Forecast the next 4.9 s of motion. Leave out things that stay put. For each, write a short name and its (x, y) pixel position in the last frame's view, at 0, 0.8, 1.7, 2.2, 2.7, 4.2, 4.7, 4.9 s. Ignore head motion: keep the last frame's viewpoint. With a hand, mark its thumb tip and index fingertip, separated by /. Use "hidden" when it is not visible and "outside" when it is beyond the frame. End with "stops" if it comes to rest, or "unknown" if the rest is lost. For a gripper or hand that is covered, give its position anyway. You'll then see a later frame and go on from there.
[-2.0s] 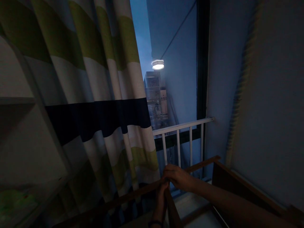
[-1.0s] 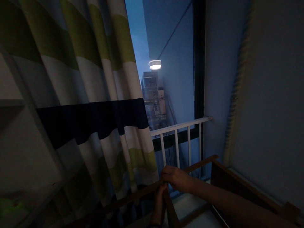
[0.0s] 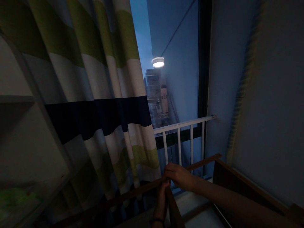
left hand: (167, 175)/(168, 181) (164, 173)/(168, 178) (163, 174)/(167, 178) (164, 173)/(168, 178) (168, 177)/(168, 183) (165, 179)/(167, 177) (167, 181)/(169, 179) (167, 182)/(168, 182)

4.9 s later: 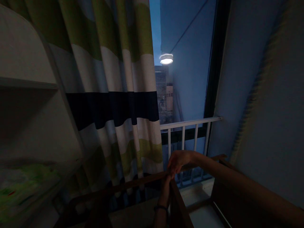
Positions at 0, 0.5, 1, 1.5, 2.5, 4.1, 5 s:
right hand: (172, 174)/(169, 171) (170, 171)/(164, 166) (172, 165)/(175, 170) (167, 169)/(173, 177) (165, 156)/(171, 164) (165, 174)/(170, 179) (167, 165)/(175, 168)

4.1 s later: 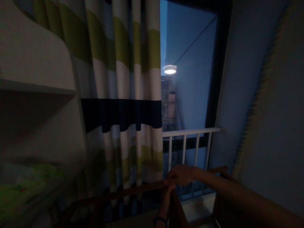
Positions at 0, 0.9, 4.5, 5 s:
right hand: (166, 183)/(170, 188) (168, 174)/(176, 177) unknown

